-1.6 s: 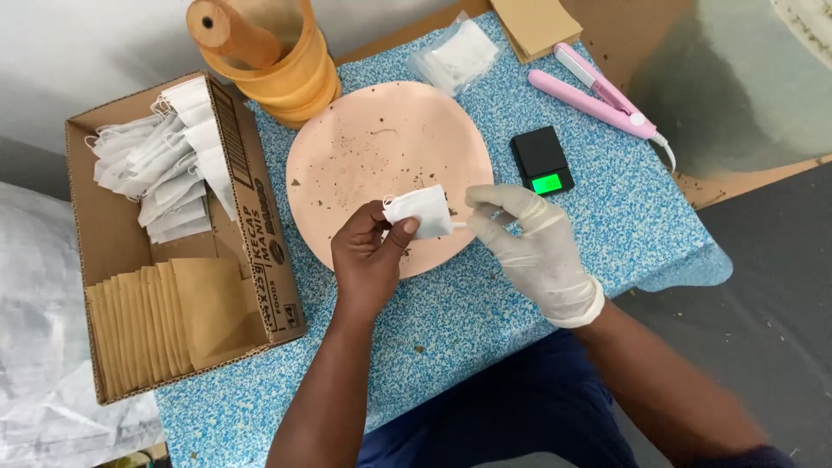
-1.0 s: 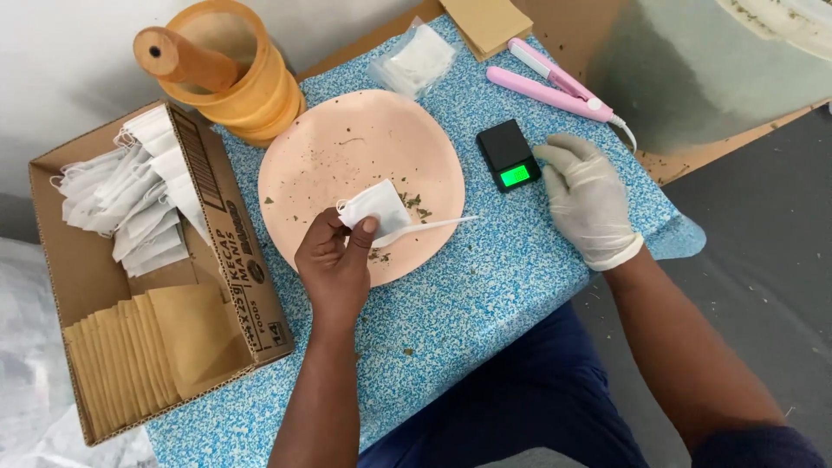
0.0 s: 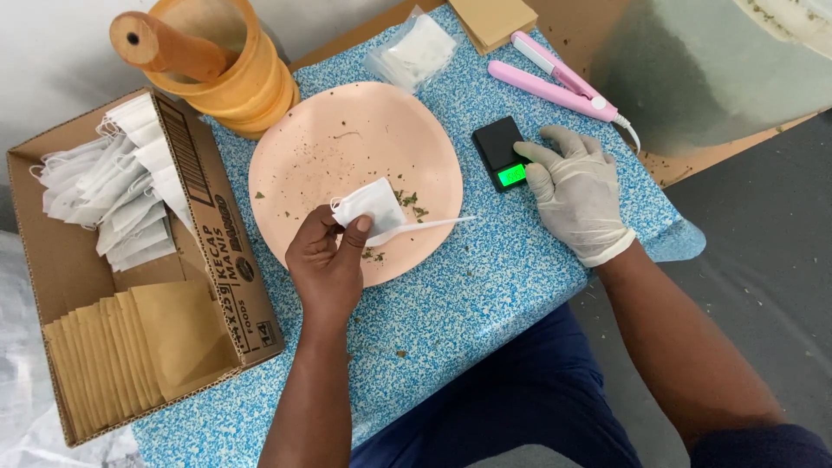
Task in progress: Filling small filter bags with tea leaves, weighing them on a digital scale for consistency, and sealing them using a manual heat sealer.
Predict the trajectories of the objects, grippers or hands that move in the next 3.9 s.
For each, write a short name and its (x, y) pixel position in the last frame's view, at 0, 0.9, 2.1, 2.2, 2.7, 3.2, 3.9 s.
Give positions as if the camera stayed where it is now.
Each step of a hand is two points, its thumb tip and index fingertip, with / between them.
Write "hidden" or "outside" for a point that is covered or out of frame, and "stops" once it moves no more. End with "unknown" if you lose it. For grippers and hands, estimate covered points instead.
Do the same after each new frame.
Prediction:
white filter tea bag: (370, 208) (370, 209) (380, 211) (388, 212) (418, 217) (493, 151) (504, 135)
left hand: (360, 220)/(357, 218) (359, 218)/(356, 216) (371, 221)/(365, 216) (380, 222)/(375, 219) (412, 227)/(406, 223) (381, 238)/(372, 221) (334, 302)/(326, 283)
right hand: (527, 165)/(518, 151) (558, 156)/(530, 155) (549, 166)/(536, 149) (497, 196)/(494, 175) (437, 234)/(440, 213) (502, 166)/(506, 153) (525, 132)/(527, 121)

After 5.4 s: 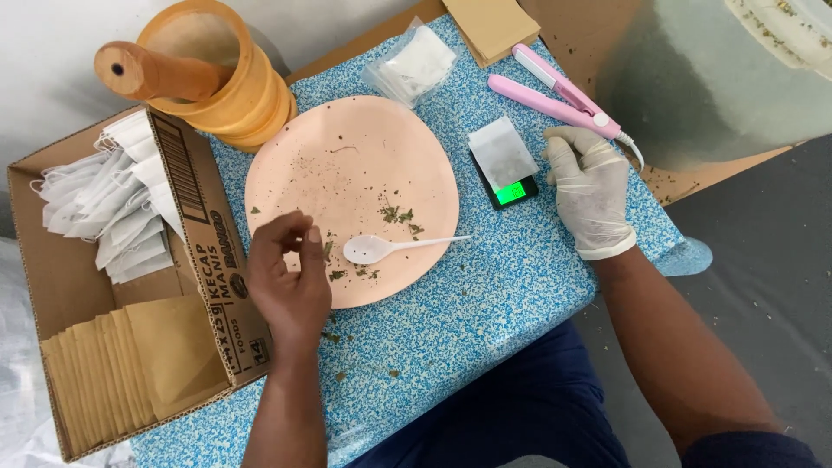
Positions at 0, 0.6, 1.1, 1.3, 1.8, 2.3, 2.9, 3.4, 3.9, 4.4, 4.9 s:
white filter tea bag: (502, 152) (502, 152) (502, 152) (502, 152) (501, 151) (464, 158) (346, 200) (346, 215) stops
left hand: (311, 234)/(305, 220) (300, 247)/(297, 238) (305, 245)/(298, 239) (303, 244)/(300, 237) (299, 248)/(296, 239) (405, 245)/(390, 201) (336, 220)/(328, 208) (338, 230)/(329, 215) (338, 229)/(329, 215) (338, 229)/(331, 219) (337, 229)/(326, 212)
right hand: (553, 139)/(547, 129) (553, 138)/(547, 129) (554, 138)/(548, 129) (546, 140)/(544, 127) (522, 153)/(530, 127) (483, 176)/(500, 142) (527, 174)/(508, 149) (515, 170)/(498, 158) (514, 167)/(498, 157) (555, 160)/(518, 161) (549, 168)/(524, 174)

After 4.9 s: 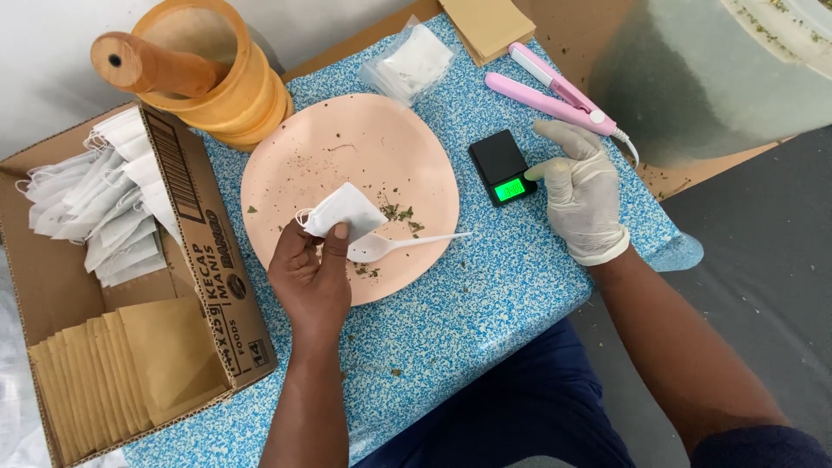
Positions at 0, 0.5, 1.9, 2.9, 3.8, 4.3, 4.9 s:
white filter tea bag: (346, 214) (347, 213) (492, 142) (495, 149) stops
left hand: (338, 227)/(327, 211) (341, 227)/(331, 212) (375, 236)/(369, 219) (368, 234)/(364, 218) stops
right hand: (552, 163)/(525, 171) (534, 164)/(523, 176) (499, 167)/(505, 145) (552, 129)/(553, 115) (550, 133)/(550, 120) stops

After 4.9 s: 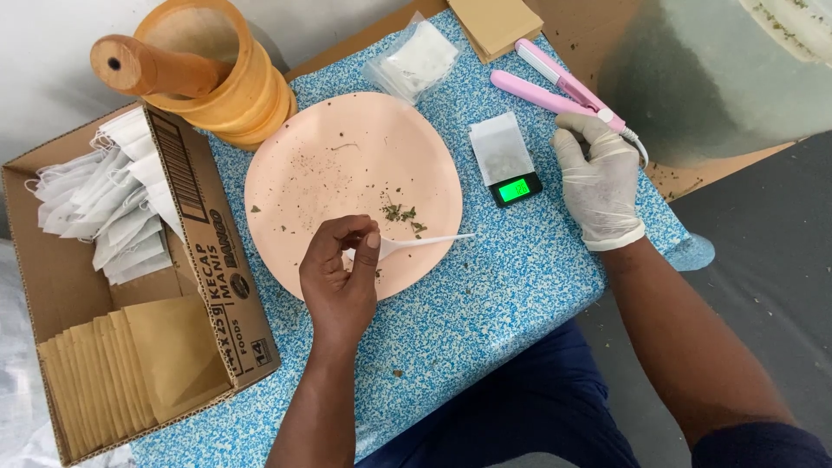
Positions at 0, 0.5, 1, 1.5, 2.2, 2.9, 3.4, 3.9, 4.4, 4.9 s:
white filter tea bag: (501, 148) (501, 148) (501, 148) (500, 149) (315, 232) (271, 221) (267, 222) (272, 221) (324, 240) (332, 245)
white plastic spoon: (400, 243) (400, 243) (400, 243) (400, 243) (400, 243) (389, 236) (390, 247) (402, 260) (399, 206) (412, 211)
left hand: (371, 236)/(369, 221) (370, 234)/(368, 220) (358, 233)/(356, 221) (332, 231)/(329, 219) (312, 231)/(283, 200) (252, 228)/(243, 219) (244, 231)/(242, 223) (252, 228)/(246, 221) (296, 235)/(305, 227) (307, 239)/(315, 229)
right hand: (558, 133)/(557, 121) (558, 132)/(557, 120) (517, 114)/(513, 95) (515, 113)/(501, 93) (326, 211)/(311, 177) (399, 242)/(398, 233) (398, 247)/(405, 251) (407, 260)/(403, 264) (405, 214)/(403, 208) (418, 223)/(418, 213)

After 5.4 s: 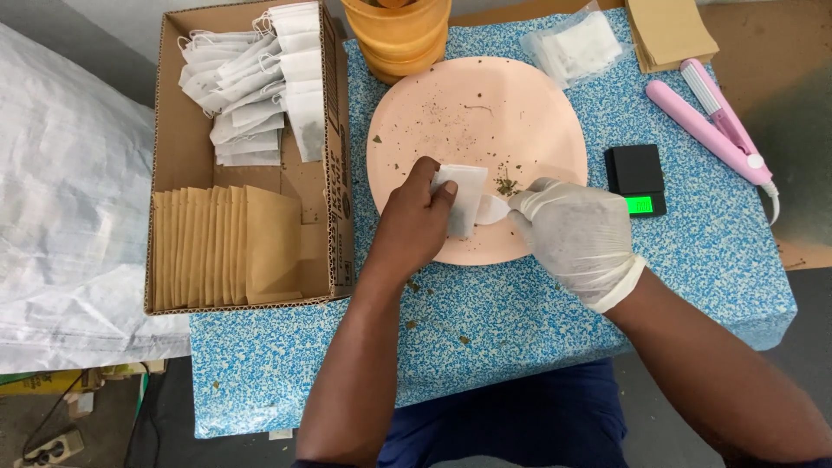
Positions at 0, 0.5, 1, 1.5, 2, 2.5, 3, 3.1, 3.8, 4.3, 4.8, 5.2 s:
white filter tea bag: (459, 199) (457, 187) (450, 183) (434, 182) (459, 195) (457, 203) (449, 181) (442, 173) (481, 188) (491, 192) (488, 177) (470, 166)
white plastic spoon: (499, 208) (497, 212) (509, 202) (478, 195) (485, 216) (508, 200) (488, 224) (493, 219) (551, 145) (537, 150) (545, 131) (494, 203)
left hand: (446, 183)/(443, 174) (442, 175)/(443, 169) (432, 172)/(437, 171) (414, 168)/(420, 171) (439, 180)/(445, 182) (443, 187)/(442, 187) (428, 171)/(434, 173) (416, 164)/(425, 167) (464, 182)/(467, 173) (470, 185)/(480, 183) (466, 180)/(475, 172) (447, 166)/(455, 163)
right hand: (527, 208)/(523, 189) (503, 205)/(510, 207) (527, 196)/(522, 200) (490, 195)/(487, 194) (493, 209)/(492, 211) (516, 202)/(512, 200) (503, 218)/(498, 221) (508, 217)/(503, 216) (579, 150)/(574, 142) (557, 145)/(563, 140) (566, 141)/(570, 125) (506, 208)/(513, 209)

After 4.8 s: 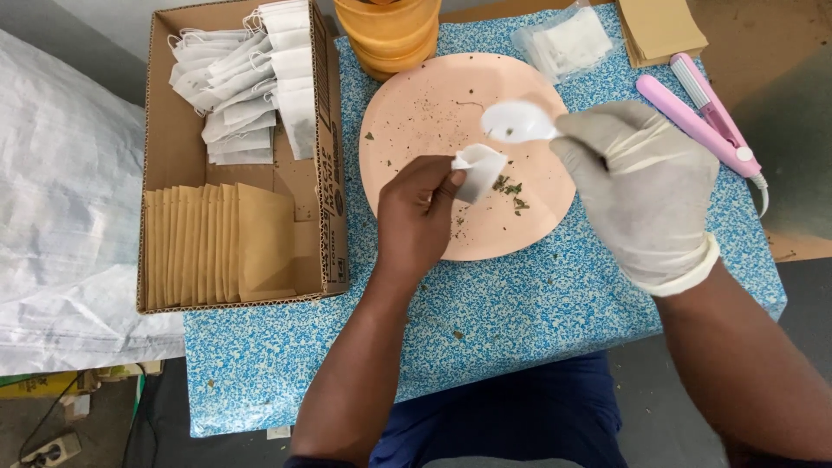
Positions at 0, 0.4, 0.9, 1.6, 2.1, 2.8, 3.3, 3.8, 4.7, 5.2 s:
white filter tea bag: (478, 172) (461, 161) (463, 166) (464, 170) (466, 170) (480, 178) (492, 185) (517, 181) (561, 207) (521, 195)
white plastic spoon: (534, 125) (486, 198) (496, 205) stops
left hand: (457, 174)/(466, 167) (437, 161)/(446, 158) (446, 166)/(451, 163) (443, 171)/(447, 168) (445, 170)/(450, 168) (462, 177)/(467, 173) (473, 183)/(482, 181) (496, 190)/(497, 170) (539, 224)/(537, 190) (504, 203)/(503, 197)
right hand: (555, 134)/(559, 118) (498, 203)/(505, 204) (703, 149)/(673, 116) (667, 163)/(634, 152) (665, 161)/(633, 154) (665, 176)/(670, 141) (500, 194)/(515, 173) (525, 190)/(536, 175) (563, 224)/(569, 210) (693, 188)/(676, 181)

